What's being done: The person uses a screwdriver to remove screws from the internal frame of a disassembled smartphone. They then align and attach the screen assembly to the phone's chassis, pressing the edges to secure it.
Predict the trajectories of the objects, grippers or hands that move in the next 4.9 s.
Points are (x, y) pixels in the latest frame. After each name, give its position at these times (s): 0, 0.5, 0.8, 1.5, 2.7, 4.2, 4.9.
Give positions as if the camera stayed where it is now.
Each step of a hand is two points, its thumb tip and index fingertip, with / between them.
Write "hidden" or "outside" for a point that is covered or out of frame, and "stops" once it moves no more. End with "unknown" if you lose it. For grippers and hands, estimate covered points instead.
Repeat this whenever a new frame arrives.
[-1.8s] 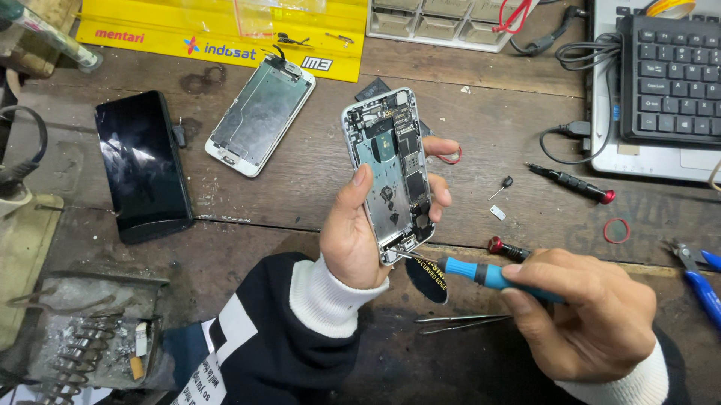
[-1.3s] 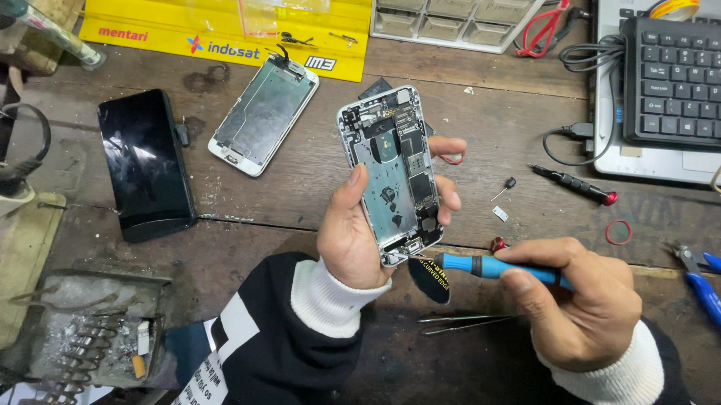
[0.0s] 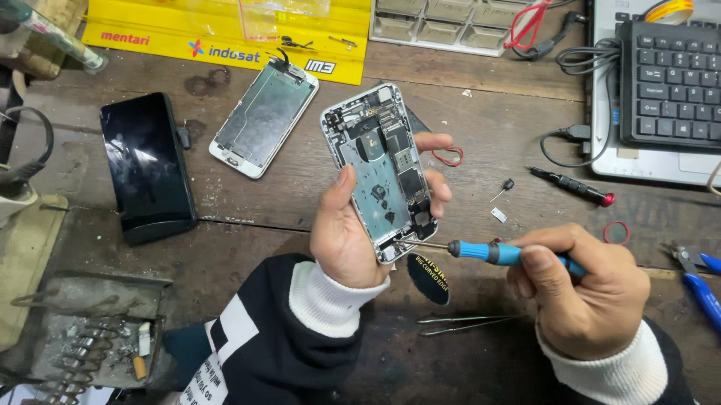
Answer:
opened smartphone chassis: (380, 172) (374, 172) (373, 172) (368, 171) (382, 170) (392, 174) (395, 175)
blue-handled screwdriver: (493, 253) (474, 260) (473, 259) (470, 258) (471, 271) (473, 271) (477, 273)
left hand: (350, 168)/(427, 145) (343, 171)/(416, 139) (341, 170)/(417, 139) (338, 175)/(417, 136) (370, 185)/(353, 101) (381, 188)/(357, 105) (386, 193)/(361, 106)
right hand: (534, 243)/(514, 252) (510, 252)/(496, 265) (507, 251)/(497, 269) (504, 246)/(497, 276) (489, 284)/(489, 261) (483, 283)/(484, 262) (481, 286)/(484, 264)

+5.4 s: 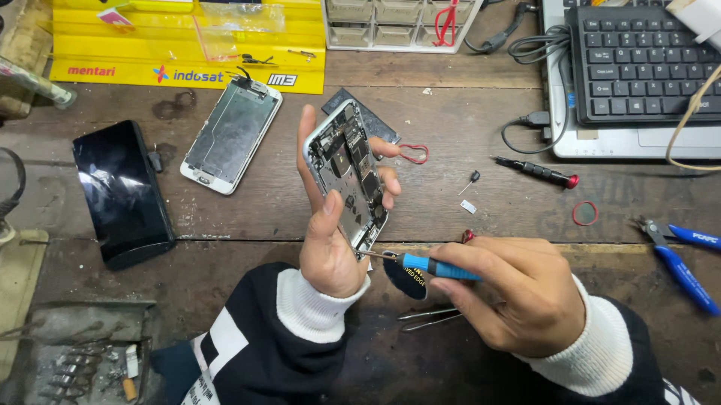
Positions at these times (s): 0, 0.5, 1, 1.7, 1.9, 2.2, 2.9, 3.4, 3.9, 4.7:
opened smartphone chassis: (348, 178) (300, 159) (264, 140) (330, 162) (349, 176) (355, 179) (336, 170) (363, 183) (414, 215) (442, 185)
blue-handled screwdriver: (439, 268) (517, 169) (469, 202) (484, 230) (484, 230) (484, 230) (484, 230) (482, 220) (472, 190) (489, 180)
white phone screen assembly: (232, 135) (232, 135) (232, 135) (232, 135) (232, 135) (232, 135) (232, 135) (232, 135) (232, 135) (245, 117)
left hand: (333, 194)/(310, 115) (326, 166)/(277, 90) (307, 149)/(261, 80) (341, 171)/(339, 114) (356, 177)/(353, 114) (363, 181)/(353, 115) (280, 143)/(284, 78) (322, 156)/(332, 97) (378, 194)/(383, 137) (263, 149)/(214, 114)
right hand: (434, 281)/(438, 255) (519, 178)/(530, 158) (480, 208)/(474, 188) (367, 270)/(367, 247) (368, 263)/(373, 257) (365, 267)/(371, 259) (507, 196)/(513, 182) (464, 238)/(464, 202) (450, 233)/(449, 170) (471, 204)/(457, 172)

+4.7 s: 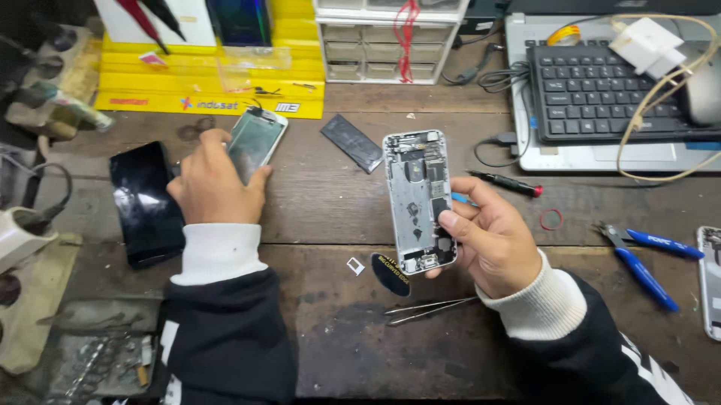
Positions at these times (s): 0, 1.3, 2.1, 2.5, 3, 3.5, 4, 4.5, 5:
opened smartphone chassis: (420, 202) (432, 200) (431, 198) (430, 191) (419, 185) (408, 155) (407, 138) (375, 168) (367, 189)
white phone screen assembly: (252, 146) (320, 161) (331, 171) (336, 173) (362, 193) (381, 197) (389, 198) (501, 131) (480, 143)
left hand: (268, 173)/(227, 144) (325, 179)/(297, 139) (341, 189)/(326, 132) (342, 193)/(355, 153) (363, 191)/(363, 172) (378, 194)/(383, 172) (390, 201)/(393, 181) (366, 190)/(360, 148) (350, 192)/(309, 133)
right hand: (444, 218)/(433, 192) (449, 226)/(446, 197) (447, 228)/(447, 197) (446, 221)/(445, 191) (443, 208)/(438, 173) (444, 202)/(444, 171) (412, 235)/(406, 227) (532, 152)/(525, 170) (515, 158)/(501, 164)

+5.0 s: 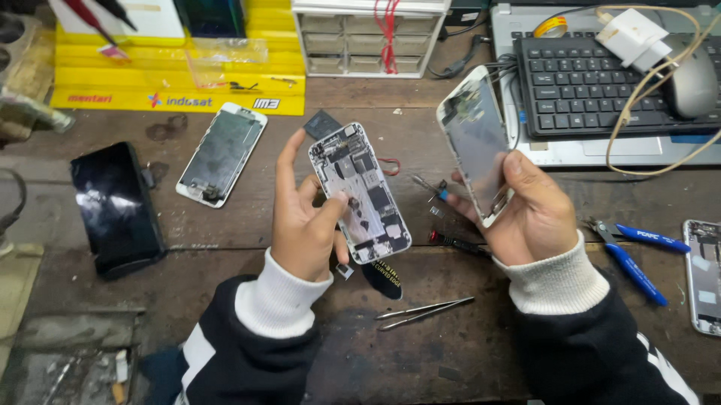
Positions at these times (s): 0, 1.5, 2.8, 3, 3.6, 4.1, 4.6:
opened smartphone chassis: (359, 194) (391, 290) (375, 303) stops
white phone screen assembly: (475, 144) (488, 136) (359, 245) (341, 261) (356, 270) (347, 259) (350, 257)
left hand: (341, 196)/(297, 135) (377, 300)/(328, 250) (347, 333)/(374, 238) (338, 344)/(357, 246) (352, 344)/(365, 250) (348, 340)/(358, 241) (352, 337)/(361, 241)
right hand: (511, 160)/(496, 166) (526, 145)/(524, 168) (486, 242)/(527, 213) (457, 243)/(436, 245) (403, 282)/(399, 287) (394, 283)/(373, 284) (400, 282)/(365, 282)

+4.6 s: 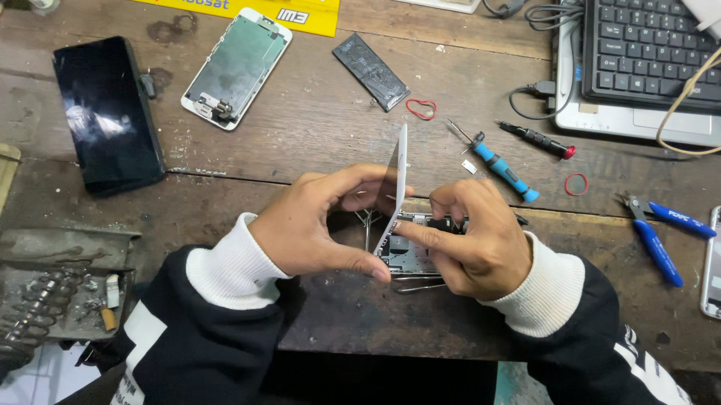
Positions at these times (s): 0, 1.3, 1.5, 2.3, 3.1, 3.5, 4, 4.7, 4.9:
right hand: (432, 233)/(398, 228) (429, 233)/(395, 226) (426, 233)/(394, 227) (422, 237)/(395, 226) (411, 232)/(392, 228) (415, 228)/(387, 226) (416, 223)/(392, 226) (419, 219)/(390, 227) (426, 219)/(395, 221)

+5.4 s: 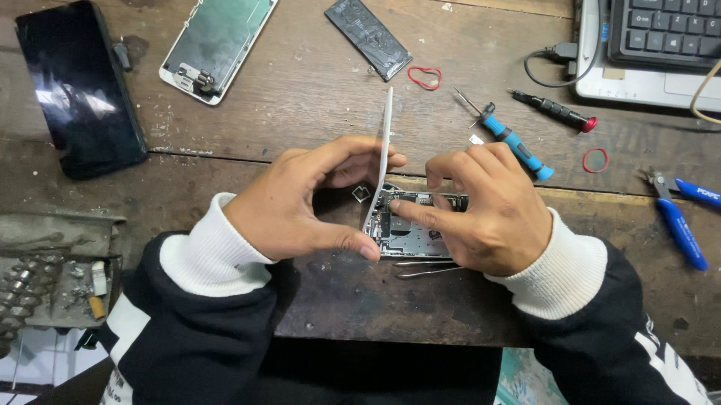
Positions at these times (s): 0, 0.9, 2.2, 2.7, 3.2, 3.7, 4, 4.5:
right hand: (438, 197)/(394, 204) (428, 206)/(387, 208) (417, 208)/(410, 214) (428, 201)/(395, 204) (420, 200)/(396, 205) (408, 215)/(396, 208) (451, 189)/(410, 200) (427, 200)/(393, 201)

